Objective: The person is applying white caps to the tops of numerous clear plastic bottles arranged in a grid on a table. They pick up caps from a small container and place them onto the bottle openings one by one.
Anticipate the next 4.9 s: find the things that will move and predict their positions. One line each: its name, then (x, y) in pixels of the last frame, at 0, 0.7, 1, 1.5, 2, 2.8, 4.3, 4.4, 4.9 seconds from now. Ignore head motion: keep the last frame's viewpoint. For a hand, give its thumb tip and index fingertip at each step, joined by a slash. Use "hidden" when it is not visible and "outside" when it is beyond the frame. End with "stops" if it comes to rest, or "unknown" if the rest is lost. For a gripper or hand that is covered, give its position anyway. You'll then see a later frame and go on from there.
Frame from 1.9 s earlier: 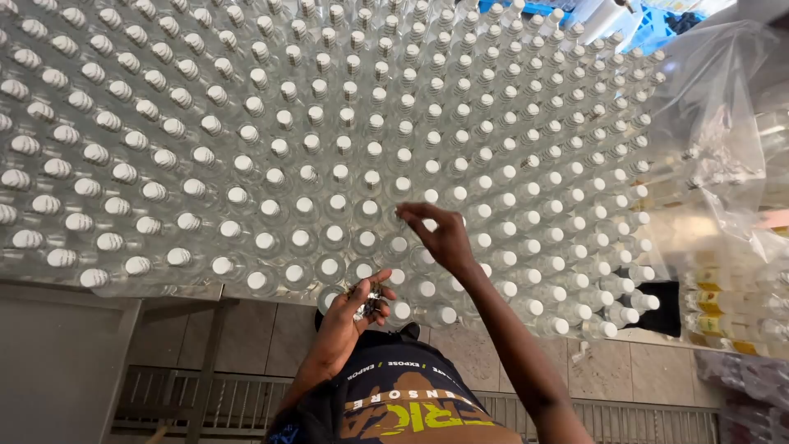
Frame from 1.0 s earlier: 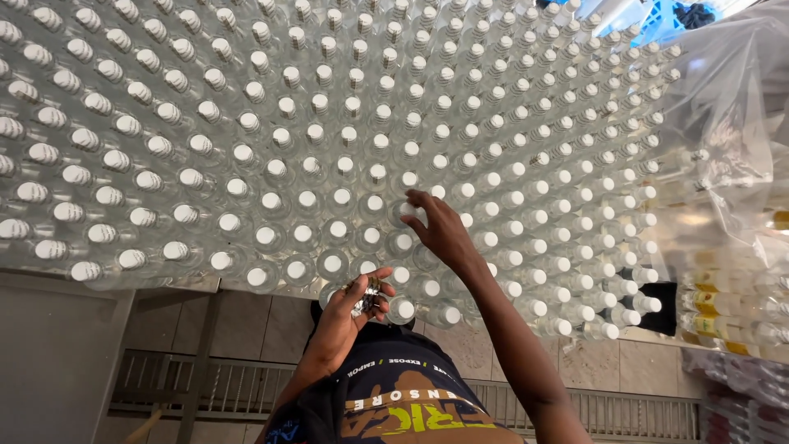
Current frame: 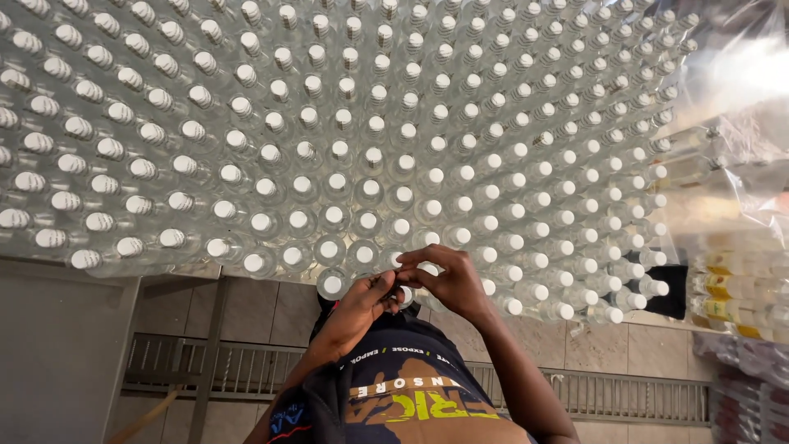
small bunch of clear printed cap seals: (392, 292) (356, 283) (355, 281) (362, 282) (397, 299) (344, 280) (402, 314) (397, 313) (362, 301)
left hand: (390, 275)/(410, 278) (348, 265)/(375, 261) (348, 262)/(374, 257) (355, 264)/(382, 259) (399, 284)/(419, 289) (335, 267)/(360, 258) (399, 298)/(418, 288) (393, 297)/(413, 288) (353, 285)/(376, 275)
right hand: (401, 277)/(397, 261) (409, 225)/(399, 219) (401, 234)/(401, 228) (399, 237)/(391, 220) (397, 293)/(393, 272) (401, 258)/(390, 252) (407, 305)/(408, 292) (404, 305)/(406, 292) (403, 292)/(393, 281)

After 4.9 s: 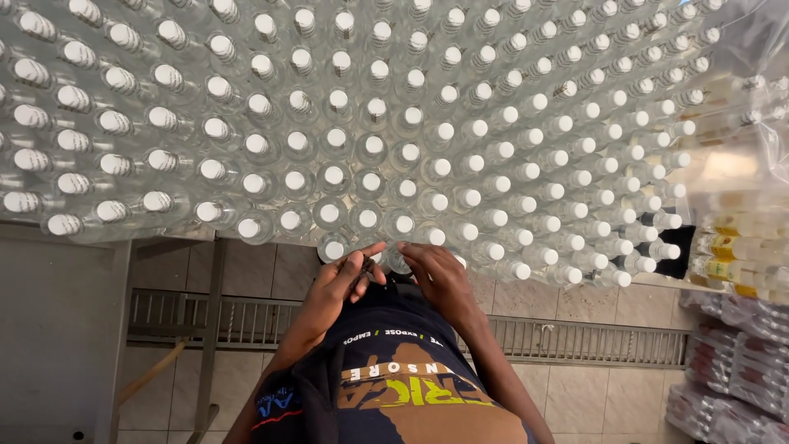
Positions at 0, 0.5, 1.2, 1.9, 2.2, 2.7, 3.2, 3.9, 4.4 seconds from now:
small bunch of clear printed cap seals: (366, 270) (387, 284) (390, 282) (426, 290) (442, 293) (467, 298) (424, 293) (411, 292) (422, 308)
left hand: (356, 254)/(380, 242) (381, 273)/(397, 261) (386, 276)/(396, 256) (425, 294)/(438, 274) (449, 294)/(463, 279) (459, 301)/(467, 280) (417, 295)/(428, 274) (406, 292)/(425, 280) (428, 297)/(447, 296)
right hand: (409, 260)/(399, 249) (420, 259)/(412, 247) (404, 272)/(409, 258) (419, 312)/(434, 291) (457, 302)/(465, 286) (485, 291)/(489, 277) (475, 270)/(468, 261) (456, 278)/(465, 256) (423, 307)/(430, 279)

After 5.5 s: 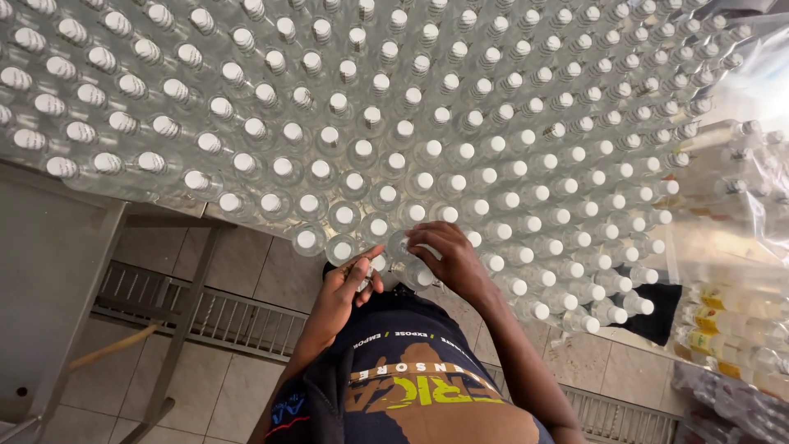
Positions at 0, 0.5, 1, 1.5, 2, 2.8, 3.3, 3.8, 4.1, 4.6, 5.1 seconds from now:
small bunch of clear printed cap seals: (364, 276) (365, 277) (366, 277) (368, 278) (396, 286) (362, 286) (368, 286) (371, 285) (372, 280) (403, 287) (403, 269)
left hand: (364, 262)/(380, 247) (394, 262)/(397, 241) (387, 256)/(391, 237) (369, 256)/(380, 233) (393, 269)/(414, 249) (364, 264)/(389, 254) (372, 263)/(397, 253) (377, 263)/(400, 254) (383, 263)/(401, 249) (411, 267)/(423, 254) (415, 266)/(422, 268)
right hand: (407, 250)/(405, 246) (419, 250)/(405, 237) (406, 254)/(400, 235) (401, 251)/(398, 237) (405, 276)/(407, 250) (420, 216)/(418, 201) (425, 220)/(410, 199) (415, 224)/(416, 204) (413, 232)/(417, 203) (409, 279)/(406, 259) (424, 261)/(425, 243)

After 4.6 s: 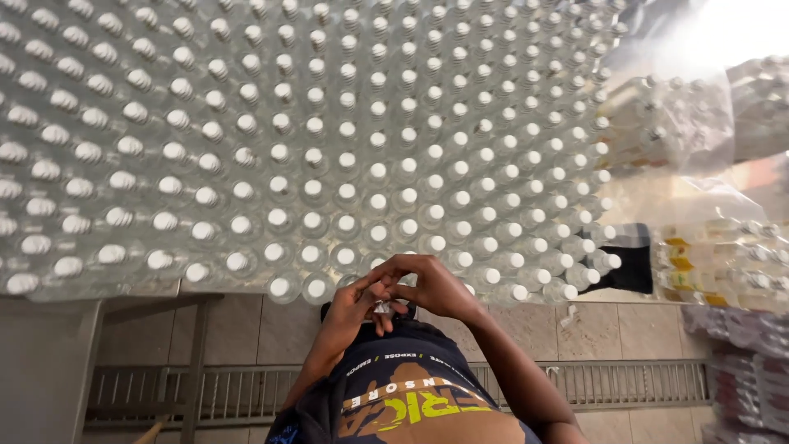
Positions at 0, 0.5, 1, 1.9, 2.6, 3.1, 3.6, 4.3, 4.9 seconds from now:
small bunch of clear printed cap seals: (381, 305) (376, 288) (340, 301) (341, 300) hidden hidden hidden hidden hidden
left hand: (382, 284)/(393, 269) (386, 282)/(394, 282) (334, 283)/(349, 279) (338, 279)/(362, 264) (386, 274)/(380, 235) (384, 270)/(395, 252) (345, 287)/(339, 253) (318, 286)/(318, 259) (299, 296)/(305, 270)
right hand: (382, 295)/(374, 277) (392, 275)/(388, 258) (377, 187)/(374, 177) (376, 212)/(372, 191) (385, 276)/(367, 262) (384, 270)/(381, 250) (374, 160)/(372, 152) (367, 178)/(367, 162) (371, 180)/(362, 168)

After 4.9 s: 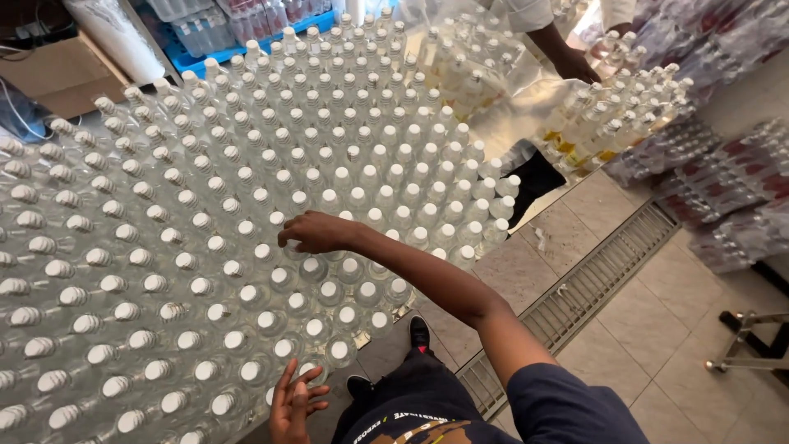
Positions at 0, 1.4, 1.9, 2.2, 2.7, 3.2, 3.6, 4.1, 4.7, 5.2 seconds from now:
banded bundle of dark printed cap seals: hidden (506, 232) (558, 210) (537, 219) (499, 243) (511, 250) (531, 240) (529, 226) (554, 206) (528, 216)
loose stack of dark printed cap seals: hidden hidden hidden hidden hidden hidden hidden hidden (515, 199) (516, 219)
left hand: (301, 387)/(292, 362) (525, 251)/(534, 253) (560, 215)/(553, 197) (543, 222)/(543, 198) (502, 249)/(500, 240) (513, 248)/(515, 240) (532, 234)/(532, 229) (526, 218)/(528, 212) (512, 203)/(503, 197) (512, 216)/(501, 211)
right hand: (297, 251)/(283, 247) (513, 232)/(513, 221) (577, 212)/(570, 196) (549, 228)/(546, 206) (515, 248)/(509, 220) (529, 236)/(507, 227) (542, 216)/(527, 223) (542, 203)/(528, 212) (562, 185)/(548, 193) (535, 210)/(525, 201)

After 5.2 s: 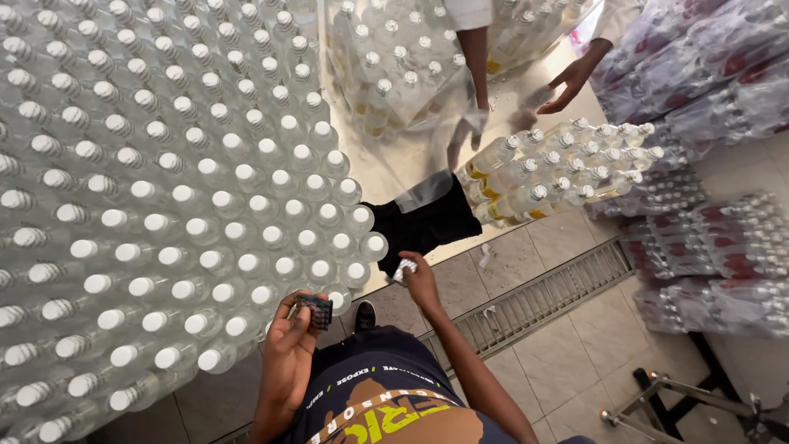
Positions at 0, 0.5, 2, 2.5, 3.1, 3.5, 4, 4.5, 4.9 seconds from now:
banded bundle of dark printed cap seals: (403, 270) (374, 280) hidden (375, 282) (375, 282) (375, 282) (375, 282) hidden hidden
loose stack of dark printed cap seals: (314, 312) (326, 333) outside (127, 406) (198, 424) (240, 406) (266, 390) (250, 371) (249, 365)
left hand: (305, 311)/(306, 294) (315, 323)/(323, 308) outside/(150, 399) (103, 435)/(121, 363) (197, 414)/(234, 381) (238, 393)/(255, 403) (263, 378)/(310, 361) (239, 364)/(284, 336) (242, 358)/(285, 331)
right hand: (407, 269)/(400, 254) (379, 277)/(378, 265) (139, 441)/(148, 408) (148, 415)/(158, 388) (192, 425)/(173, 417) (248, 395)/(235, 370) (390, 214)/(381, 203) (378, 184)/(382, 174) (371, 189)/(380, 164)

